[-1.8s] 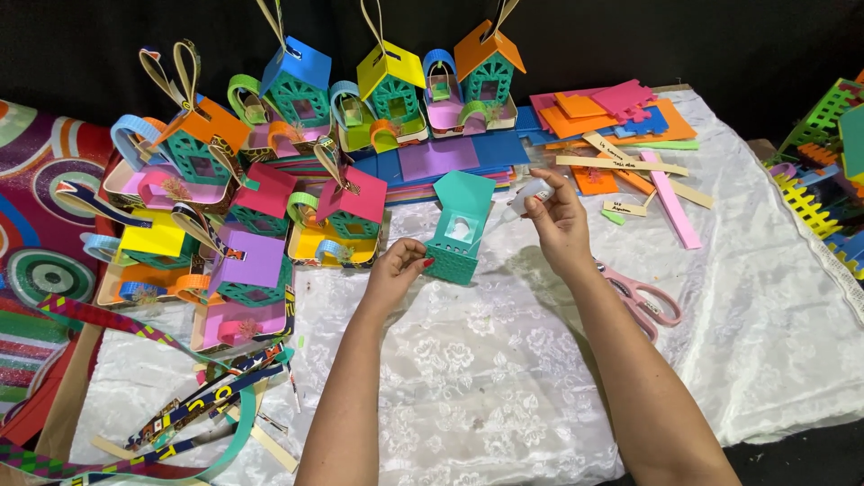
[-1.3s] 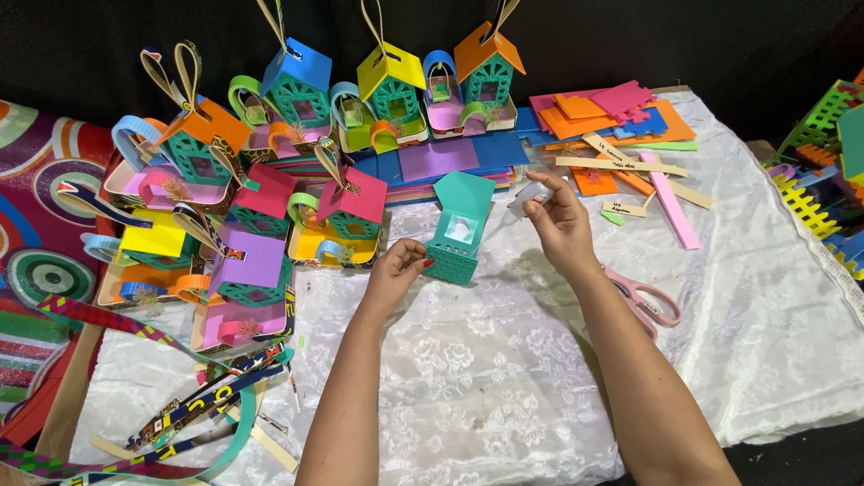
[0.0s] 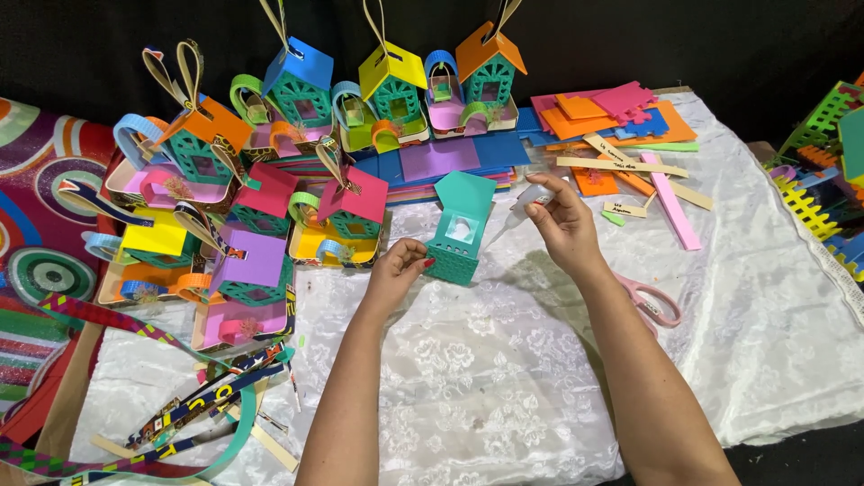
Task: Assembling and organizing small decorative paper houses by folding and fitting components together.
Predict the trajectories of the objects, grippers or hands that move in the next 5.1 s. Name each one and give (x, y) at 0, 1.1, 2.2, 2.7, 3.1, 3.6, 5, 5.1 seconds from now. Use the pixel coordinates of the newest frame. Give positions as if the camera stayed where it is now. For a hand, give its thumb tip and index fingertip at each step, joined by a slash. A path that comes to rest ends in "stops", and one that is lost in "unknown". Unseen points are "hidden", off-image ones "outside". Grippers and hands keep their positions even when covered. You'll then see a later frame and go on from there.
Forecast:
small white glue bottle: (531, 198) (526, 201) (501, 202) (498, 205) (496, 205) (495, 205) (580, 186) (576, 188)
right hand: (529, 204)/(530, 178) (525, 206)/(526, 180) (500, 208)/(507, 183) (496, 209)/(502, 183) (495, 210)/(500, 184) (493, 211)/(499, 184) (586, 178)/(588, 185) (581, 178)/(584, 181)

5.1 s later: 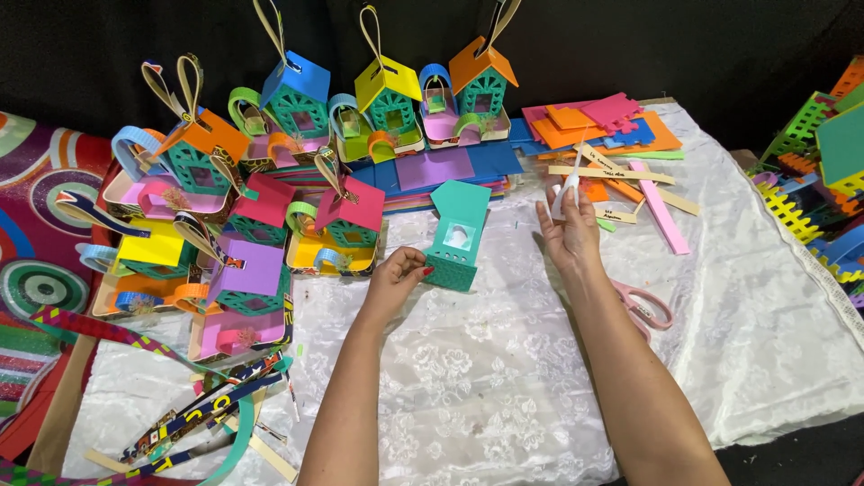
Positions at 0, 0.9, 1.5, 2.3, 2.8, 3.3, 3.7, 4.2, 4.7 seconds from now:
teal paper house body: (456, 239) (456, 237) (456, 238) (455, 239) (448, 258) stops
small white glue bottle: (567, 196) (531, 198) stops
right hand: (572, 186)/(574, 189) (521, 207)/(534, 187) (530, 202)/(547, 180) (480, 210)/(488, 191) (479, 247)/(468, 245) (478, 250)/(469, 252) stops

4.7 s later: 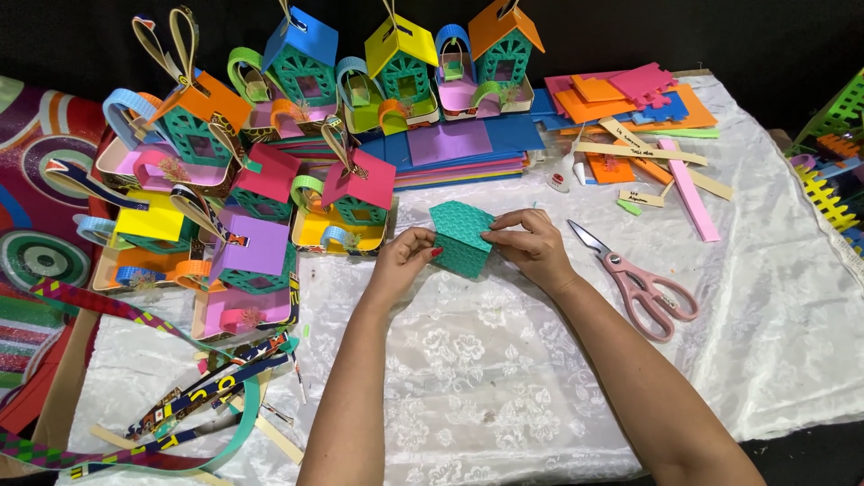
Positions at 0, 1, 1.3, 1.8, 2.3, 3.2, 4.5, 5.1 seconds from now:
right hand: (495, 235)/(486, 237) (494, 234)/(486, 237) (494, 235)/(486, 238) (495, 235)/(485, 239) (495, 236)/(486, 239) (494, 236)/(484, 238) (486, 241)/(469, 240) (491, 244)/(460, 239)

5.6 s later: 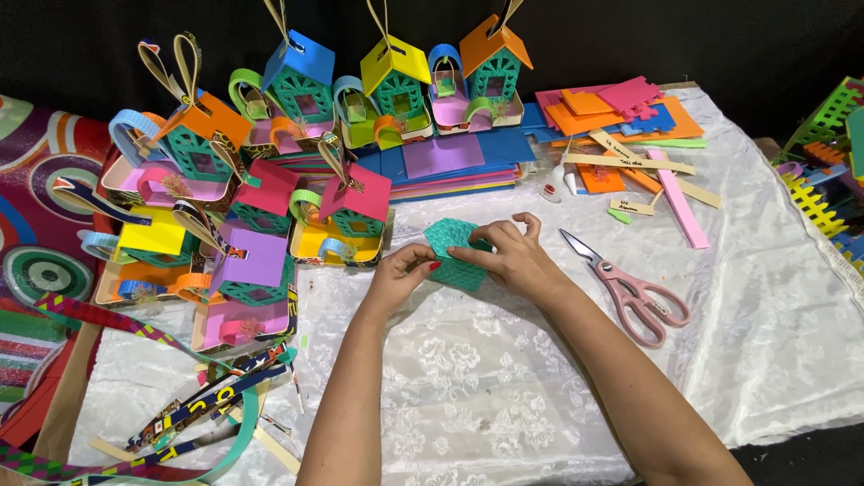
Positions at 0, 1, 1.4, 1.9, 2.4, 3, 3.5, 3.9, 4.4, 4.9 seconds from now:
teal paper house body: (455, 254) (463, 247) (461, 249) (459, 249) (459, 249) (460, 249) (461, 249) (464, 241) (474, 225) (469, 244)
left hand: (435, 265)/(436, 256) (450, 263)/(467, 248) (454, 268)/(426, 216) (455, 264)/(465, 259) (456, 267)/(468, 260) (438, 263)/(440, 240) (437, 259)/(440, 235) (464, 287)/(433, 220) (466, 292)/(429, 218) (448, 266)/(442, 229)
right hand: (486, 255)/(454, 249) (470, 267)/(474, 209) (479, 249)/(473, 229) (475, 255)/(470, 232) (474, 255)/(469, 233) (479, 247)/(482, 211) (484, 236)/(487, 222) (493, 221)/(496, 210) (510, 209)/(514, 205) (486, 226)/(486, 209)

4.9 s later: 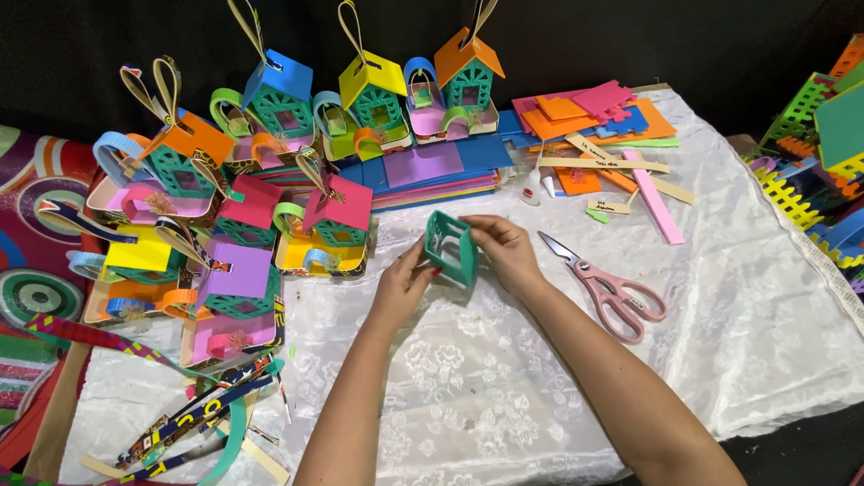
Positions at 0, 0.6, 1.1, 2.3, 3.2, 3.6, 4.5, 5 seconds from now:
teal paper house body: (450, 248) (418, 245) (411, 245) (443, 249) stops
left hand: (431, 271)/(424, 235) (426, 272)/(366, 219) (428, 270)/(360, 221) (437, 284)/(417, 242) (431, 280)/(427, 246) (436, 275)/(421, 248) (432, 283)/(425, 266) (437, 281)/(425, 262)
right hand: (465, 230)/(464, 214) (465, 261)/(459, 230) (461, 275)/(456, 257) (458, 270)/(454, 243) (465, 261)/(457, 243) (462, 259)/(464, 236) (461, 271)/(468, 242) (462, 266)/(468, 243)

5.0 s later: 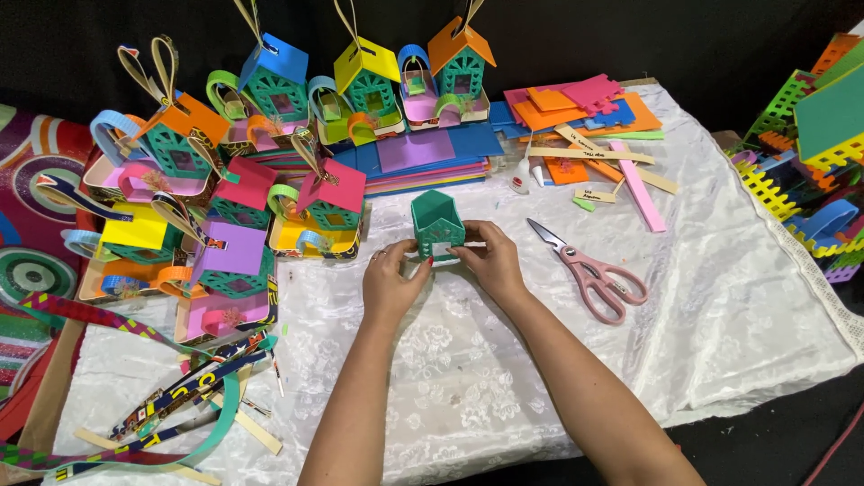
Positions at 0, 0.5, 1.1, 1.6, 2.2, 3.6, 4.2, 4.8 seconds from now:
teal paper house body: (437, 227) (437, 228) (439, 227) (437, 230) (431, 237) (415, 235) (430, 232) (438, 226)
left hand: (429, 263)/(417, 245) (422, 260)/(417, 255) (425, 259)/(399, 218) (412, 256)/(414, 241) (434, 272)/(390, 215) (415, 262)/(382, 215) (413, 254)/(403, 219) (426, 264)/(413, 224)
right hand: (453, 249)/(459, 227) (453, 251)/(457, 230) (452, 251)/(463, 224) (456, 243)/(471, 204) (445, 266)/(456, 213) (452, 259)/(466, 201) (449, 262)/(451, 217) (460, 247)/(460, 214)

